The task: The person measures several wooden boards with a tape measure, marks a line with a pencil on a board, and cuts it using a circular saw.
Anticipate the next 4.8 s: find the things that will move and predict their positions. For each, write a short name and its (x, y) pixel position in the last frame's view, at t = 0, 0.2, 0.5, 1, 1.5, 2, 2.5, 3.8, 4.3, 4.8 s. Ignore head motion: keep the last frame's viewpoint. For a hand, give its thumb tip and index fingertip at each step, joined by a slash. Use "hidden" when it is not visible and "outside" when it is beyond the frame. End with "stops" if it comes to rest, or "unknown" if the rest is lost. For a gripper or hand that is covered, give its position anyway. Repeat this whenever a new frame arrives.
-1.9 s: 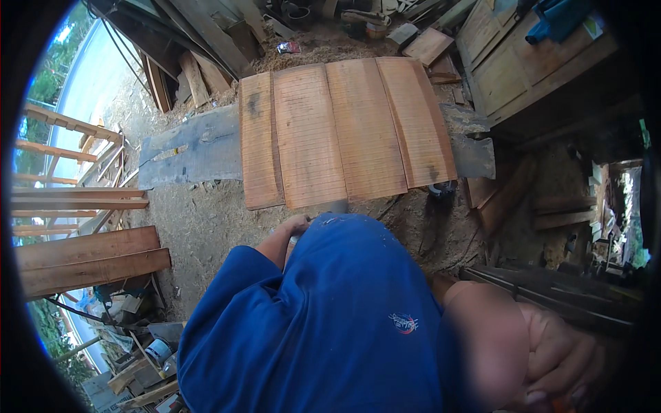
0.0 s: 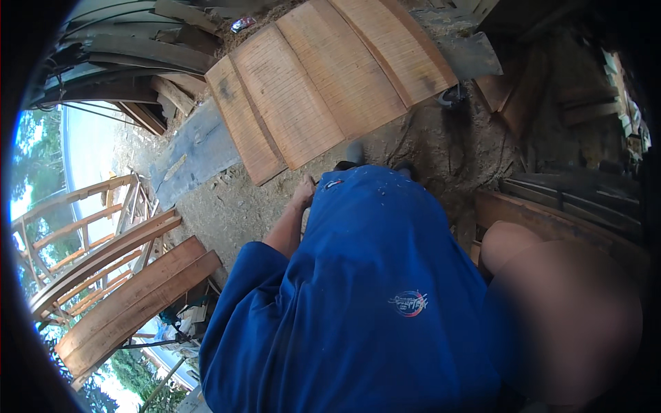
tape measure: hidden hidden hidden (355, 142) (404, 145) (434, 107) (397, 81) (437, 51) (443, 54) (443, 55)
left hand: (323, 182)/(310, 182) (329, 183)/(314, 181) (331, 167)/(320, 171) (353, 128)/(361, 130) (272, 160)/(276, 160) (260, 184)/(269, 189) (323, 239)/(326, 242) (367, 234)/(363, 237) (367, 220)/(363, 224) (369, 217)/(364, 221)

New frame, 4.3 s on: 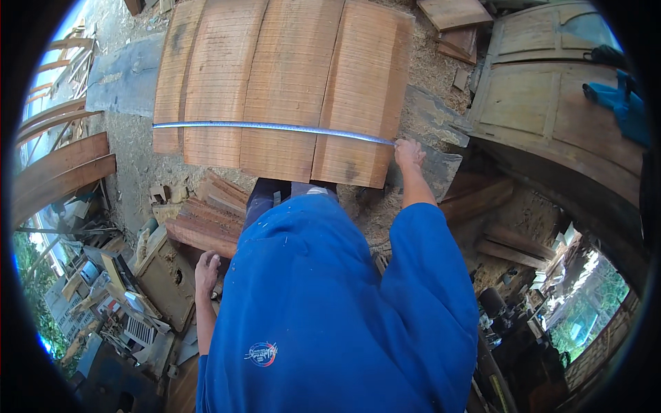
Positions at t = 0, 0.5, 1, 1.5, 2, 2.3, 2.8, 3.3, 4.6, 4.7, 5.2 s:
tape measure: (402, 147) (401, 147) (400, 151) (399, 169) (391, 176) (359, 178) (279, 157) (302, 156) (301, 160) (310, 161) (432, 221)
narrow wooden board with dark stain: (176, 74) (176, 74) (176, 74) (176, 74) (176, 74) (176, 74) (146, 85) (37, 135) (54, 138) (63, 137) (428, 104)
left hand: (216, 257)/(214, 252) (216, 258)/(214, 253) (221, 250)/(217, 245) (233, 238)/(229, 235) (193, 185)/(197, 186) (180, 157)/(189, 162) (130, 159)/(144, 162) (36, 165)/(32, 163) unknown
right hand: (399, 147)/(398, 145) (399, 147)/(397, 145) (398, 151)/(396, 150) (391, 165)/(390, 166) (382, 168)/(381, 170) (349, 166)/(349, 169) (270, 138)/(271, 146) (294, 139)/(293, 144) (300, 143)/(297, 144) (309, 143)/(306, 143) (439, 208)/(433, 205)

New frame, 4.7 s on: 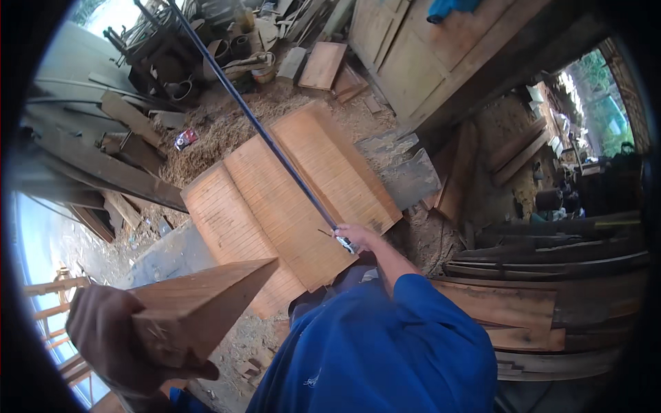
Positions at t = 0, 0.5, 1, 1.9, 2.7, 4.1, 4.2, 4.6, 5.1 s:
tape measure: (345, 244) (445, 201) (435, 216) (418, 218) (456, 238) (445, 212) (440, 205) (430, 200) (434, 197)
narrow wooden board with dark stain: (210, 301) (369, 146) (373, 148) (367, 155) (366, 161) stops
left hand: (210, 355)/(119, 295) (350, 61)/(340, 65) (367, 80)/(350, 82) (378, 137)/(370, 128) (387, 186)/(384, 170) (332, 305)/(328, 307) (343, 315)/(338, 317) (367, 321)/(363, 325) (360, 315)/(355, 318)
right hand: (334, 233)/(332, 236) (440, 190)/(435, 192) (434, 205)/(432, 204) (416, 204)/(418, 206) (445, 231)/(444, 234) (433, 216)/(434, 218) (429, 213)/(430, 214) (420, 208)/(420, 210) (424, 202)/(424, 202)

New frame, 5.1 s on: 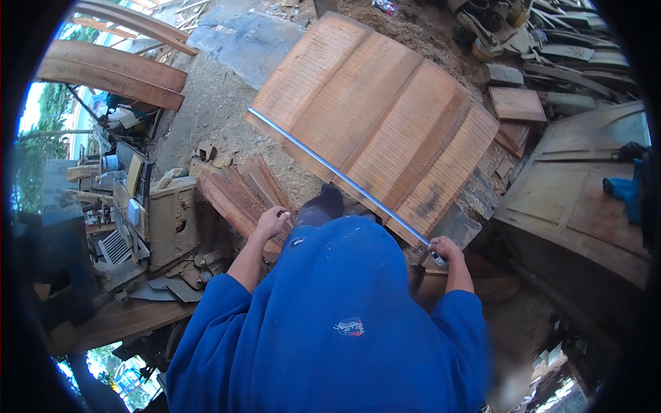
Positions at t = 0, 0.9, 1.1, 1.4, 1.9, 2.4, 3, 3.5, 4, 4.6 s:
tape measure: (438, 257) (427, 241) (426, 240) (431, 251) (489, 195) (507, 164) (510, 161) (502, 152) (497, 150) (504, 156)
left hand: (288, 214)/(284, 212) (281, 215)/(279, 211) (280, 218)/(277, 214) (286, 226)/(284, 222) (417, 157)/(414, 140) (439, 150)/(434, 122) (437, 153)/(433, 124) (430, 152)/(429, 122) (426, 151)/(428, 121) (435, 153)/(430, 124)
right hand: (429, 247)/(429, 248) (425, 239)/(423, 239) (424, 238)/(422, 239) (426, 240)/(424, 240) (480, 185)/(478, 186) (501, 154)/(499, 155) (503, 150)/(504, 151) (495, 139)/(494, 140) (494, 139)/(490, 136) (498, 144)/(497, 144)

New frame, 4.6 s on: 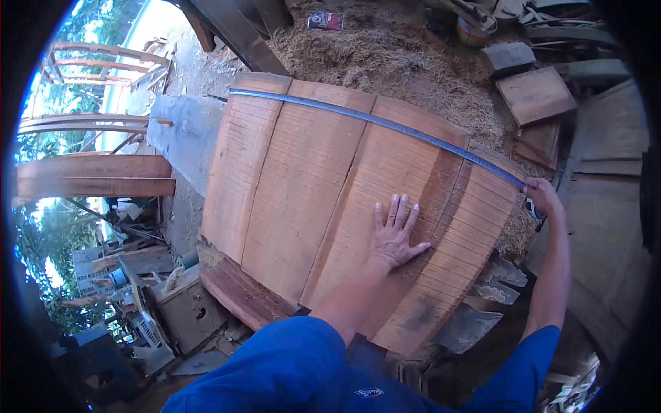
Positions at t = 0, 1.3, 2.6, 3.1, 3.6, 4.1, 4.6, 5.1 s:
tape measure: (535, 208) (536, 209) (500, 265) (444, 295) (416, 300) (382, 299) (393, 310) (403, 320)
left hand: (427, 245)/(413, 202) (351, 198)/(319, 162) (354, 206)/(327, 170) (349, 196)/(330, 168) (345, 192)/(331, 168) (348, 195)/(333, 169) (348, 194)/(327, 162) (345, 188)/(325, 159)
right hand: (525, 190)/(523, 188) (528, 192)/(532, 194) (494, 250)/(489, 254) (435, 280)/(435, 281) (405, 299)/(405, 293) (372, 307)/(375, 297) (401, 304)/(425, 300) (375, 254)/(401, 246)

